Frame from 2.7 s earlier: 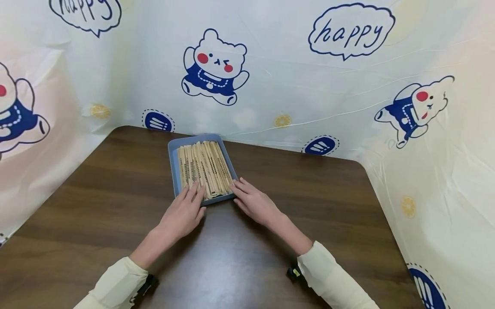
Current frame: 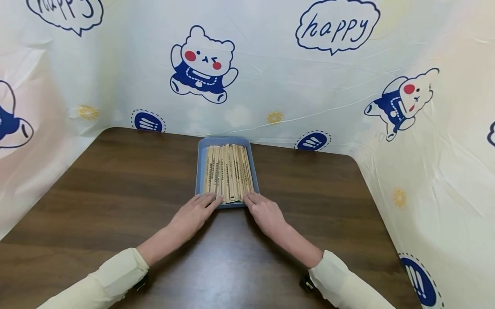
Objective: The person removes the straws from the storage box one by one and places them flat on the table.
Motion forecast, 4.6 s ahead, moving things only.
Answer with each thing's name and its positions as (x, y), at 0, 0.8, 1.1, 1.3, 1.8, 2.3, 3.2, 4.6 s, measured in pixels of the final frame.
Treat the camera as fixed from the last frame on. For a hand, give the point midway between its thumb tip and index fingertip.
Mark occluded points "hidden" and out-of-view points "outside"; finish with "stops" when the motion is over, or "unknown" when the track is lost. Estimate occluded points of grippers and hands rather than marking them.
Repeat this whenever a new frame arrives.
blue plastic storage box: (227, 172) (243, 174) (248, 177) (251, 178) (256, 181) stops
left hand: (206, 205) (220, 206) (226, 208) (228, 210) stops
right hand: (241, 200) (255, 206) (260, 209) (263, 211) (268, 215) (268, 215) (268, 201) (262, 179)

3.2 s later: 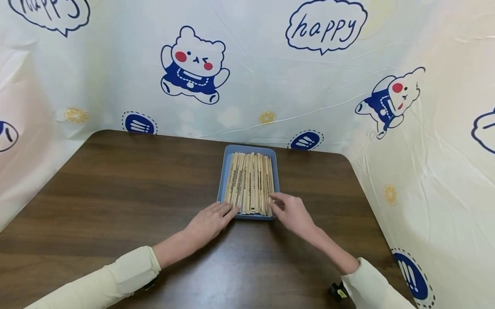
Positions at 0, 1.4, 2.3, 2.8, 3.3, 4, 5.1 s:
paper-wrapped straw: hidden hidden hidden hidden (258, 184) (264, 177) (297, 181)
right hand: (261, 201) (255, 179) (255, 182) (253, 182) (254, 181) (255, 170) (290, 175)

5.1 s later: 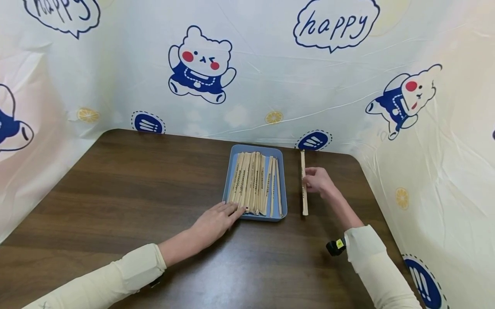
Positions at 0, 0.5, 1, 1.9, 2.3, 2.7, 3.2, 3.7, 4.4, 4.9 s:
paper-wrapped straw: (304, 182) (307, 190) stops
right hand: (297, 175) (300, 183) (299, 184) (299, 186) (301, 184) (293, 178) (277, 170) (265, 173) (260, 177) (259, 179)

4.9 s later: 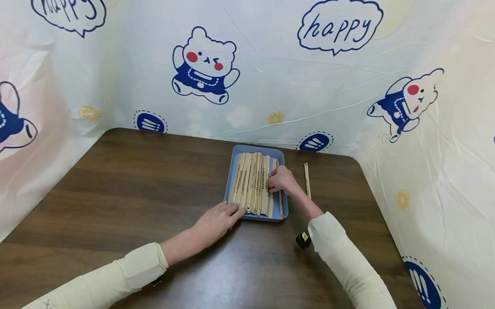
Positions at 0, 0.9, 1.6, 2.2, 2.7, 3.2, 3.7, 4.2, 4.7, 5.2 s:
paper-wrapped straw: hidden (266, 185) (272, 175) (285, 175) (301, 182) (311, 188) stops
right hand: (261, 179) (264, 181) (266, 169) (278, 170) (294, 177) (304, 183) (308, 187) (307, 187) (307, 187) (300, 179)

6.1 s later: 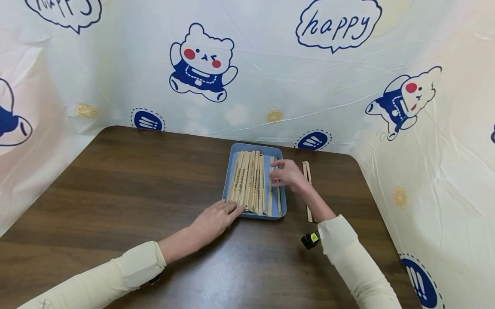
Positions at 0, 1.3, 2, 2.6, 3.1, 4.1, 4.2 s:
paper-wrapped straw: hidden (261, 185) (261, 184) (263, 183) (266, 179) (292, 174) (294, 175)
right hand: (264, 171) (254, 178) (256, 177) (255, 177) (258, 172) (286, 166) (288, 168)

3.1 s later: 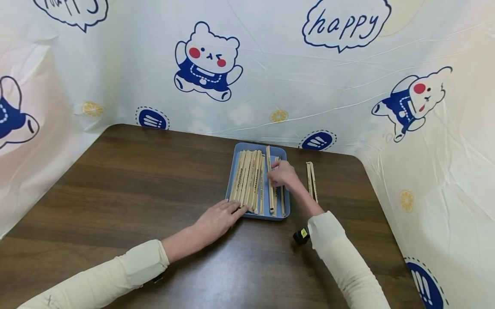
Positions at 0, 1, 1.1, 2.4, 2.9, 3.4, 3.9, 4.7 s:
paper-wrapped straw: (270, 179) (296, 174) (299, 175) (323, 191) stops
right hand: (262, 172) (290, 167) (292, 168) (317, 184) (315, 186) (314, 186) (314, 186) (311, 180)

